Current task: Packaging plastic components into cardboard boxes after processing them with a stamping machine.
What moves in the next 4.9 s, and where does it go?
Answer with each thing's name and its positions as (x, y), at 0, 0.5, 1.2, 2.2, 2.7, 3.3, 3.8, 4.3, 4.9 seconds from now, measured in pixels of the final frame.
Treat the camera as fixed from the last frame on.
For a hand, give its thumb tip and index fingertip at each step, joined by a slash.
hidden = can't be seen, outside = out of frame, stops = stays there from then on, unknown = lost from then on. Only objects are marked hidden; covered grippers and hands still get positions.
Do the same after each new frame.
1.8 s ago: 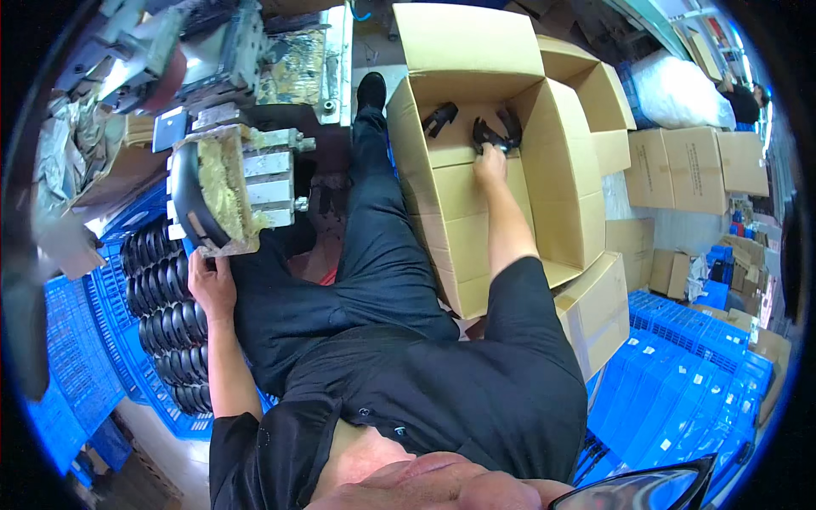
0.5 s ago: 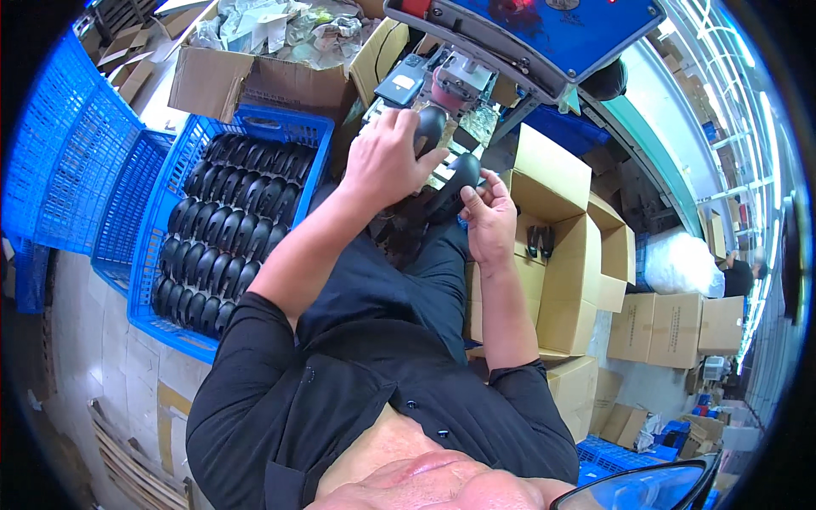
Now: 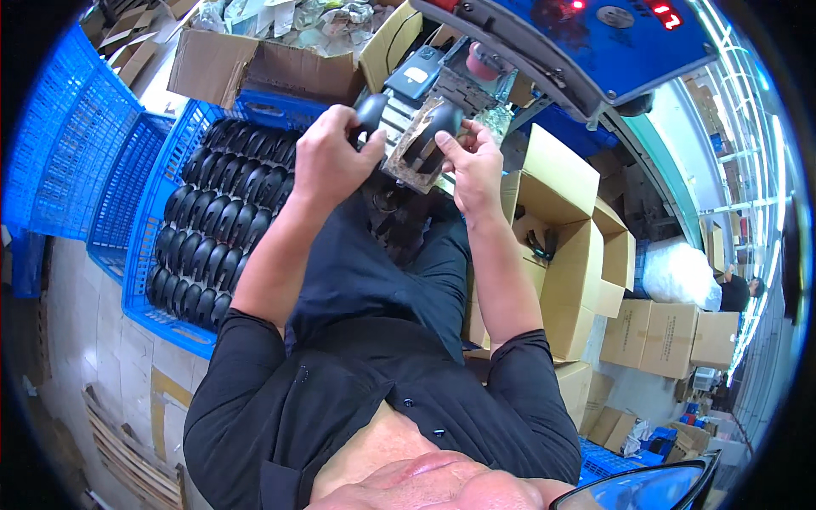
black curved plastic shell: (369, 115) (256, 156) (243, 128) hidden hidden hidden hidden hidden hidden
black curved plastic shell: (435, 133) (434, 138) (434, 138) (434, 138) (434, 138) (434, 138) (454, 124) (268, 156) (238, 130)
black curved plastic shell: (543, 249) hidden hidden (543, 250) (528, 257) (403, 204) (491, 163) (438, 136) (443, 142)
left hand: (381, 133)/(356, 125) (262, 163)/(249, 159) (259, 132)/(250, 133) (337, 184)/(331, 174) (346, 183)/(342, 179) (395, 223)/(387, 218) (458, 142)/(440, 123) (274, 168)/(257, 163) (250, 133)/(243, 129)
right hand: (440, 134)/(456, 121) (521, 222)/(529, 217) (496, 289)/(500, 285) (523, 256)/(529, 256) (536, 259)/(531, 253) (405, 229)/(404, 219) (495, 175)/(508, 160) (447, 142)/(469, 128) (457, 151)/(480, 137)

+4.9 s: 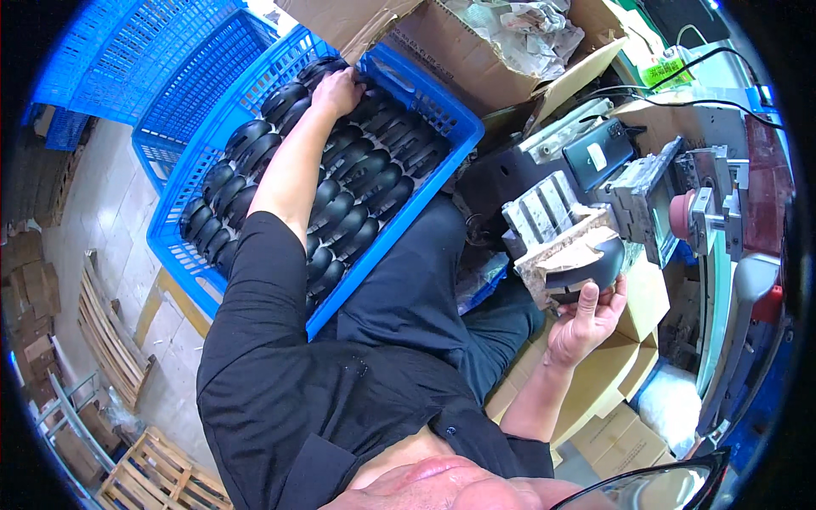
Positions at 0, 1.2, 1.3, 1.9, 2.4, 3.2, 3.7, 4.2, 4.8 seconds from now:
black curved plastic shell: (589, 269) (597, 268) (597, 268) (597, 268) (597, 268) (610, 265) (345, 96) (357, 65) hidden
black curved plastic shell: hidden (573, 288) (572, 286) (591, 329) (553, 343) (599, 311) (589, 319) (597, 334) (571, 240)
left hand: (360, 87)/(353, 78) (439, 209)/(430, 193) (435, 209)/(426, 191) (388, 197)/(390, 199) (439, 214)/(437, 202) (600, 280)/(597, 254) (348, 109)/(332, 99) (352, 71)/(348, 64) (389, 127)/(381, 116)
right hand: (594, 282)/(616, 266) (570, 296)/(577, 301) (566, 290)/(573, 295) (582, 331)/(584, 332) (552, 341)/(552, 341) (607, 342)/(618, 323) (599, 342)/(612, 321) (599, 352)/(613, 330) (594, 272)/(610, 262)

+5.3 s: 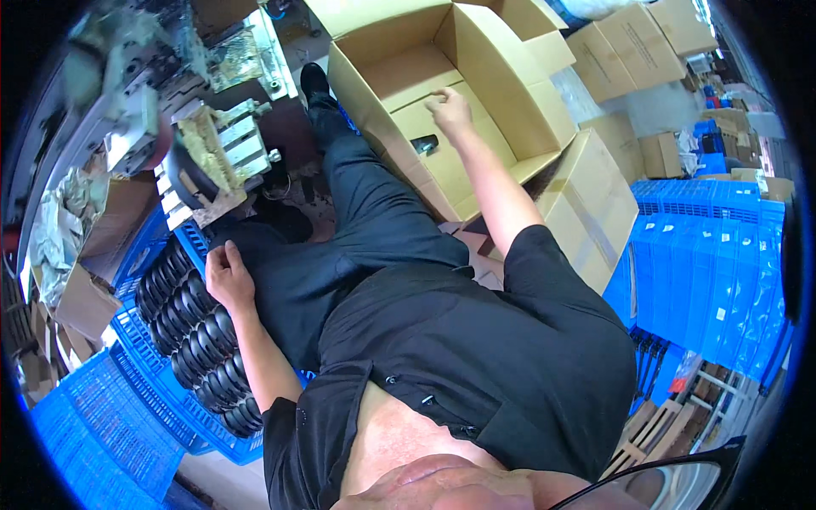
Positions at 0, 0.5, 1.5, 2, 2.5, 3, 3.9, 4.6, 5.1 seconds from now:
black curved plastic shell: (186, 173) (186, 173) (188, 148) (171, 241) (145, 319) (140, 310) hidden hidden hidden
black curved plastic shell: (425, 144) (395, 135) (272, 111) (186, 162) (205, 152) (216, 144) (183, 170) stops
left hand: (230, 242)/(229, 251) (229, 240)/(227, 250) (199, 173)/(174, 187) (180, 262)/(166, 269) (151, 321)/(146, 328) (145, 317)/(138, 314) (164, 295)/(156, 293) (232, 242)/(228, 241) (240, 243)/(238, 248)
right hand: (427, 105)/(431, 94) (398, 144)/(412, 138) (295, 114)/(289, 76) (208, 158)/(191, 135) (234, 138)/(217, 109) (249, 135)/(239, 96) (234, 188)/(214, 170) (235, 187)/(207, 168) (233, 194)/(206, 173)

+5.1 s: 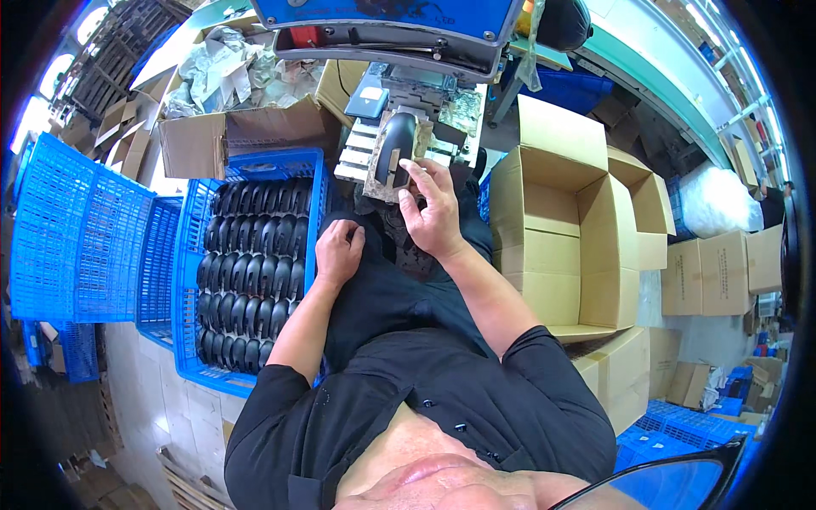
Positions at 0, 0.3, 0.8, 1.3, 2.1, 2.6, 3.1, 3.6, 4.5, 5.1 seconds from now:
black curved plastic shell: (395, 145) (395, 145) (395, 145) (395, 145) (395, 145) (395, 145) (399, 136) (350, 145) (232, 214) (218, 199)
left hand: (361, 229)/(356, 231) (360, 230)/(355, 230) (359, 230)/(355, 231) (359, 230)/(355, 231) (359, 230)/(354, 229) (345, 199)/(340, 197) (412, 160)/(387, 146) (365, 163)/(339, 152) (243, 221)/(230, 219) (216, 206)/(216, 200)
right hand: (405, 194)/(405, 164) (405, 194)/(403, 165) (406, 193)/(404, 163) (406, 193)/(405, 163) (408, 192)/(405, 163) (406, 196)/(404, 164) (446, 229)/(449, 208) (464, 243)/(466, 226) (531, 221)/(534, 223) (510, 238)/(523, 215)

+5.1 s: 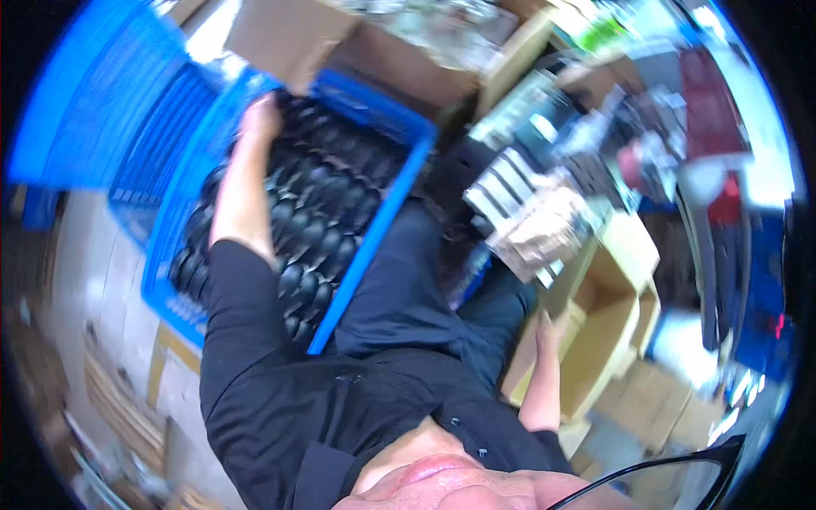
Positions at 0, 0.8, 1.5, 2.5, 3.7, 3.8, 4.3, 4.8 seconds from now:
large open cardboard box: (584, 319) (594, 347) (696, 403) hidden hidden hidden hidden hidden
taped cardboard box: (559, 469) (559, 469) (559, 469) (559, 469) (559, 469) (559, 469) (506, 445) (516, 445)
left hand: (269, 107)/(271, 98) (406, 249)/(403, 240) (574, 483)/(583, 482) unknown
right hand: (543, 307)/(563, 293) (571, 357)/(574, 359) (660, 464)/(663, 451) unknown

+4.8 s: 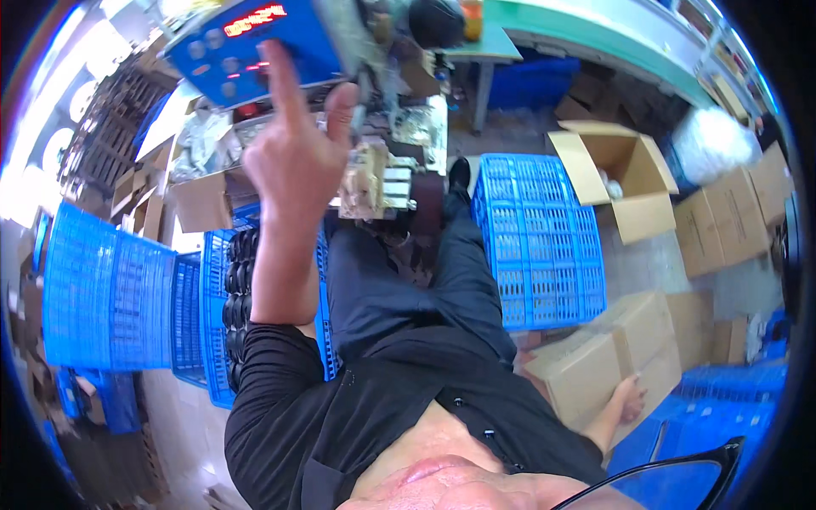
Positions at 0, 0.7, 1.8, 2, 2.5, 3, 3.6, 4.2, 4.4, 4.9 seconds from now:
taped cardboard box: (606, 363) (604, 373) (553, 272) (550, 272) (544, 228) (537, 255) (542, 256) stops
left hand: (352, 92)/(264, 52) (476, 312)/(483, 295) (506, 274)/(492, 259) (524, 274)/(500, 254) (517, 226)/(502, 216) (513, 267)/(498, 267) (510, 293)/(511, 261) (508, 293)/(510, 261) (511, 293)/(513, 261) (491, 181)/(486, 167)
right hand: (640, 374)/(645, 391) (643, 409)/(627, 427) (604, 262)/(605, 272) (604, 265)/(607, 274) (601, 224)/(613, 232) (591, 253)/(610, 254) (544, 253)/(557, 241) (566, 254)/(576, 241) (569, 274)/(578, 266) (557, 276)/(560, 276)

